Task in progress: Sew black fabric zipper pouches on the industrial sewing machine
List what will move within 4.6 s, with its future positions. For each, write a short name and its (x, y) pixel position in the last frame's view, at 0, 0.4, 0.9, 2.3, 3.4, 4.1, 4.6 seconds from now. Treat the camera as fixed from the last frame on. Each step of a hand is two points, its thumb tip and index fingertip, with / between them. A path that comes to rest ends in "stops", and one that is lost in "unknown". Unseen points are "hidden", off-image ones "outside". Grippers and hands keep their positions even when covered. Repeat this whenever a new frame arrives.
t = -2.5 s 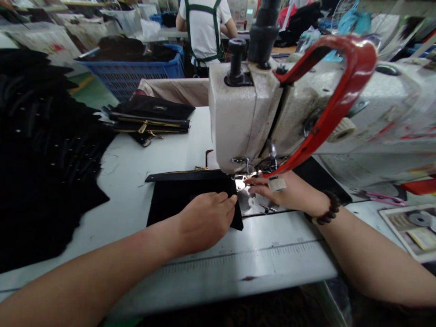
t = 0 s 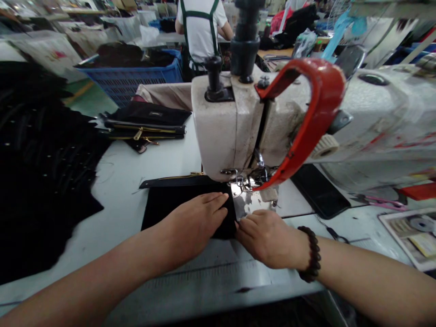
black fabric zipper pouch: (185, 202) (187, 201) (188, 199) (189, 192) (190, 198) stops
left hand: (212, 219)/(226, 212) (218, 220)/(229, 212) (218, 217)/(228, 209) (215, 217)/(226, 208) (222, 222)/(233, 214) (220, 224)/(232, 217) (220, 226)/(232, 217)

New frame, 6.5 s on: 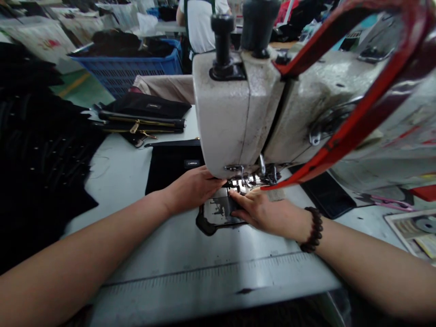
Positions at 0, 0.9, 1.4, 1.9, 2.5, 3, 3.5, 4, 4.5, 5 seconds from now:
black fabric zipper pouch: (187, 165) (183, 163) (213, 244) (214, 243) (203, 238) (192, 251) (186, 247) (201, 280) (211, 255) (213, 254)
left hand: (220, 186)/(225, 184) (220, 178)/(224, 176) (208, 255)/(220, 223) (214, 257)/(227, 227) (200, 296)/(225, 268) (163, 282)/(183, 251) (168, 229)/(179, 223) (188, 273)/(204, 245) outside/(243, 310) outside/(245, 303)
right hand: (235, 213)/(233, 194) (234, 214)/(231, 193) (244, 222)/(238, 206) (248, 241)/(243, 224) (248, 320)/(239, 292) (230, 268)/(231, 241) (238, 263)/(239, 226) (242, 325)/(229, 291) outside/(267, 313) (260, 322)/(269, 310)

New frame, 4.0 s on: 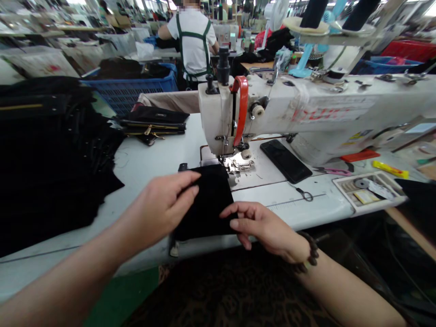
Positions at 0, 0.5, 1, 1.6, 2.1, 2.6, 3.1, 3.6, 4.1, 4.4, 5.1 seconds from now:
black fabric zipper pouch: (204, 202) (210, 203) (211, 204) (211, 204) (210, 202) (208, 210) (206, 203) (205, 194) (205, 186) (204, 180) (202, 164)
left hand: (197, 188)/(205, 185) (218, 242)/(232, 232) (224, 242)/(234, 231) (230, 246)/(234, 233) (229, 247)/(233, 236) (224, 198)/(227, 183) (222, 196)/(224, 182) (227, 220)/(229, 208) (226, 217)/(228, 204) (224, 211)/(226, 197) (212, 185)/(221, 184)
right hand: (229, 222)/(221, 215) (241, 243)/(249, 237) (244, 238)/(250, 235) (246, 239)/(252, 236) (248, 242)/(240, 239) (245, 244)/(234, 242) (243, 234)/(233, 236) (243, 234)/(233, 233) (241, 229)/(229, 220) (239, 223)/(228, 210) (231, 201)/(225, 188)

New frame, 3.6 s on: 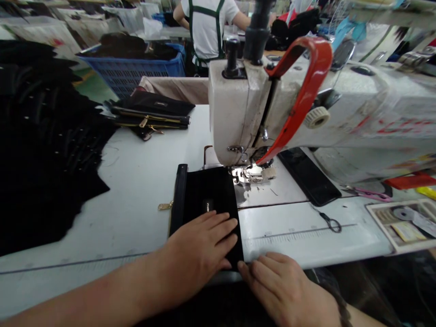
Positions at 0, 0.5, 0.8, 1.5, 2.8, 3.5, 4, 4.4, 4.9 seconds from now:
black fabric zipper pouch: (207, 212) (207, 201) (207, 191) (206, 170) (199, 149) (179, 178) (197, 224) (193, 221) (192, 213)
left hand: (232, 253)/(236, 234) (231, 249)/(235, 227) (229, 236)/(232, 217) (216, 202)/(227, 199) (218, 178)/(225, 173) (220, 195)/(222, 187) (220, 213)/(231, 196) (218, 210)/(228, 197) (217, 236)/(229, 217)
right hand: (254, 283)/(240, 273) (250, 269)/(235, 250) (247, 256)/(234, 236) (238, 222)/(232, 204) (234, 198)/(230, 181) (237, 198)/(233, 187) (249, 203)/(238, 201) (246, 205)/(235, 200) (253, 227)/(240, 214)

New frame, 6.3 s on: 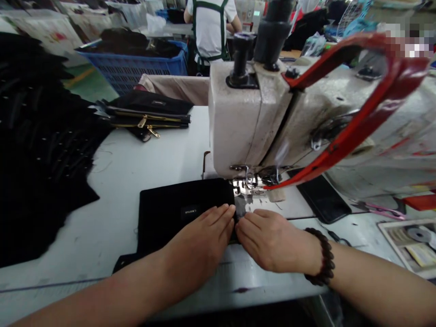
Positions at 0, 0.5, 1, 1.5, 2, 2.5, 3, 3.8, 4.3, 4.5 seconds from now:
black fabric zipper pouch: (186, 218) (188, 202) (189, 194) (189, 191) (190, 185) (189, 177) stops
left hand: (222, 239)/(232, 223) (220, 219)/(231, 205) (218, 212)/(229, 203) (215, 213)/(229, 207) (212, 209)/(229, 200) (213, 202)/(229, 196) (209, 202)/(227, 195) (210, 205)/(230, 196) (213, 205)/(231, 198) (214, 203)/(230, 197)
right hand: (241, 237)/(244, 240) (239, 220)/(239, 220) (244, 210)/(238, 208) (245, 214)/(239, 212) (245, 208)/(240, 210) (245, 200)/(241, 200) (236, 206)/(236, 190) (244, 204)/(235, 193) (243, 200)/(237, 200) (242, 198)/(236, 200)

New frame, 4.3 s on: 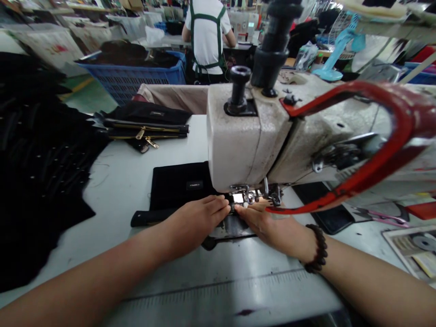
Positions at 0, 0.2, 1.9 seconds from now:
left hand: (213, 218)/(231, 209) (215, 216)/(231, 209) (219, 209)/(231, 204)
right hand: (244, 212)/(238, 212) (243, 210)/(237, 212) (245, 202)/(239, 215)

